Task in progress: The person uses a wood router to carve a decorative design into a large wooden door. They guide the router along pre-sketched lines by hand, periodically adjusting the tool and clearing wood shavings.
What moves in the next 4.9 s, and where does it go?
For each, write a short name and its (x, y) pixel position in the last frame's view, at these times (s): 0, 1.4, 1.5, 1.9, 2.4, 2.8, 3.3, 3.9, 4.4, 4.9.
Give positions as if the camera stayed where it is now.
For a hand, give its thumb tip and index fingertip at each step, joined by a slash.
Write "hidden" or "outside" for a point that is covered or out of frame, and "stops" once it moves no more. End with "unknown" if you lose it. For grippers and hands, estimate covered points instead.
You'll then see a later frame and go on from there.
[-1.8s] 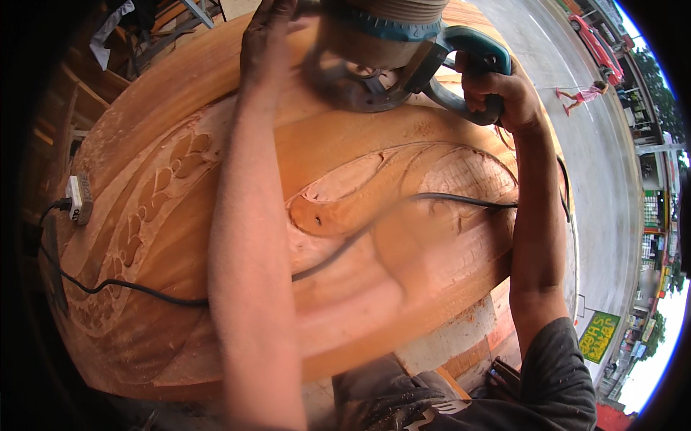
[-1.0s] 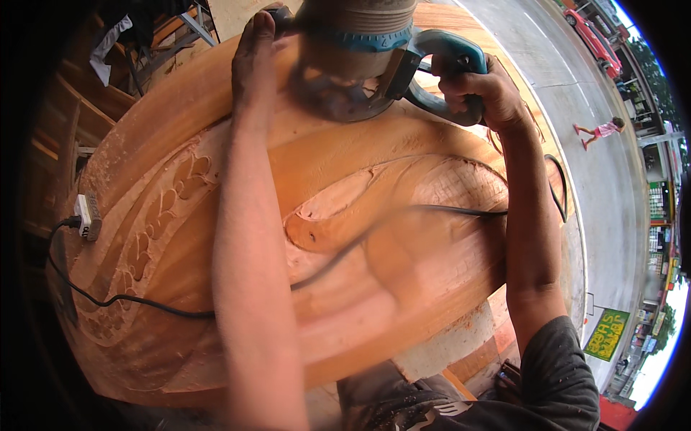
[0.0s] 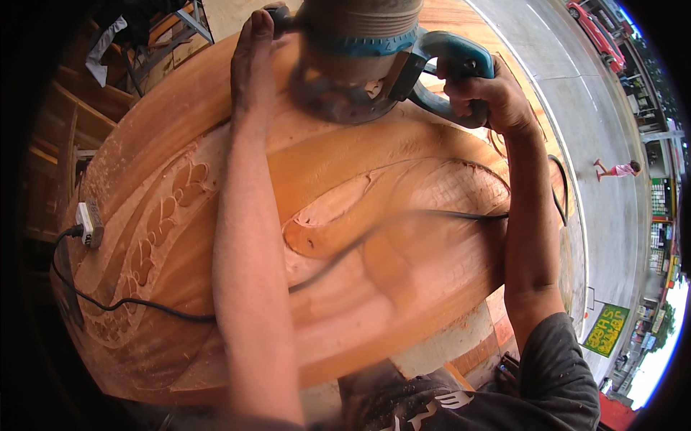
teal and grey wood router: (356, 56) (371, 65) (374, 67) (375, 64) (374, 56) (372, 50) (376, 52) (383, 61) (389, 66) (392, 68)
left hand: (265, 17)/(267, 15) (261, 25)/(266, 15) (263, 25)/(270, 16) (279, 8)/(299, 10) (277, 6)/(293, 1) (276, 8)/outside (281, 14)/(295, 11) (279, 15)/(287, 9) (272, 21)/(278, 12) (285, 11)/(301, 6)
right hand: (453, 89)/(441, 76) (464, 105)/(452, 88) (466, 108)/(453, 90) (466, 102)/(457, 88) (464, 94)/(454, 80) (463, 90)/(453, 76) (465, 91)/(456, 78) (470, 100)/(459, 85) (477, 106)/(464, 91) (481, 106)/(469, 91)

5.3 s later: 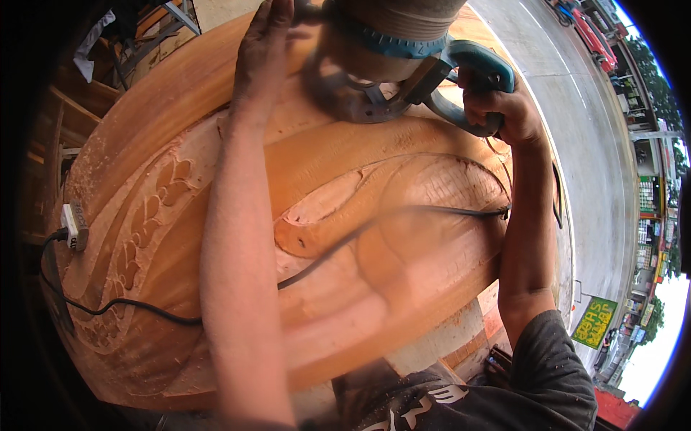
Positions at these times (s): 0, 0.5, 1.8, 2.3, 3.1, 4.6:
teal and grey wood router: (384, 54) (376, 48) (380, 43) (386, 50) (385, 45) (396, 45)

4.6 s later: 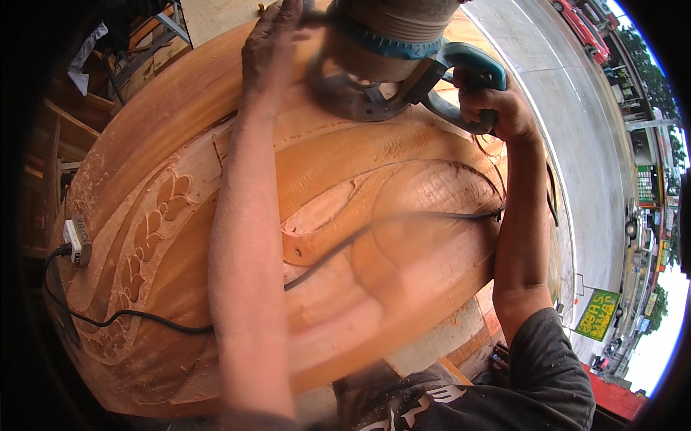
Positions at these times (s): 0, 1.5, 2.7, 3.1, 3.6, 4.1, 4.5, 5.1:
teal and grey wood router: (382, 54) (379, 46) (374, 54) (355, 54) (337, 57) (325, 60) (325, 66) (334, 75)
left hand: outside/(303, 4) outside outside/(307, 3) outside/(283, 0) (260, 6)/(263, 5) (231, 18)/(242, 15) (226, 28)/(238, 21) (230, 26)/(247, 19)
right hand: (468, 97)/(454, 79) (464, 87)/(453, 73) (462, 96)/(452, 83) (446, 93)/(436, 79) (430, 94)/(417, 77) (420, 97)/(409, 83) (424, 103)/(412, 86) (432, 114)/(421, 97)

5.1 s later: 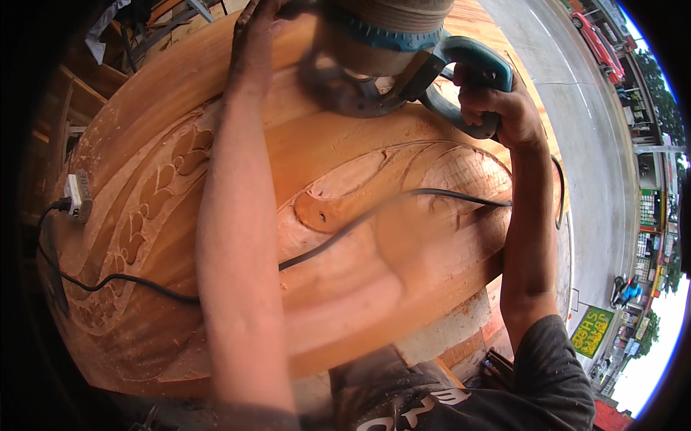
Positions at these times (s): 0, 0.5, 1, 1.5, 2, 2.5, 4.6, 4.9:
teal and grey wood router: (378, 48) (381, 54) (385, 58) (390, 58) (381, 54) (375, 45) (385, 60) (391, 60)
left hand: outside outside outside/(296, 1) outside outside outside outside outside
right hand: (467, 97)/(456, 82) (468, 102)/(460, 87) (473, 108)/(464, 90) (474, 107)/(466, 90) (468, 103)/(459, 86) (462, 95)/(453, 78) (468, 112)/(461, 95) (473, 115)/(466, 95)

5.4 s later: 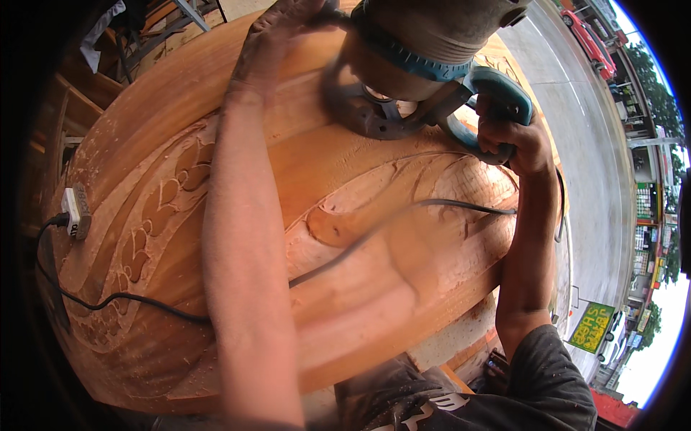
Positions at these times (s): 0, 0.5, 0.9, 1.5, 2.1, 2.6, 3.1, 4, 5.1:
teal and grey wood router: (409, 73) (397, 75) (385, 67) (384, 57) (380, 48) (380, 49) (385, 59) (368, 48) (371, 40)
left hand: outside outside outside outside outside outside outside (288, 4)/(300, 10) (261, 12)/(272, 12)
right hand: (487, 128)/(478, 106) (480, 127)/(471, 106) (471, 120)/(464, 103) (465, 115)/(457, 96) (460, 110)/(451, 88) (459, 108)/(449, 88) (468, 123)/(454, 98) (451, 129)/(436, 94) (440, 126)/(423, 88)

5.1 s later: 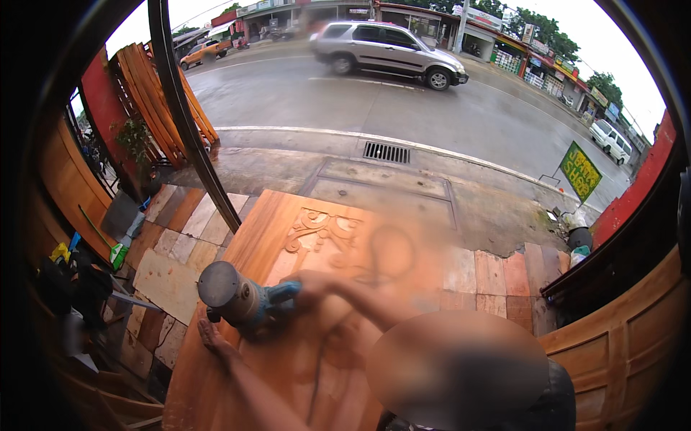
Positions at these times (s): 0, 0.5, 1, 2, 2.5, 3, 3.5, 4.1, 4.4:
left hand: (200, 320)/(200, 310) (225, 351)/(207, 344) (224, 363)/(208, 360) (213, 366)/(202, 359) (212, 369)/(202, 362) (216, 359)/(199, 359) (220, 356)/(200, 357) (218, 353)/(197, 354) unknown

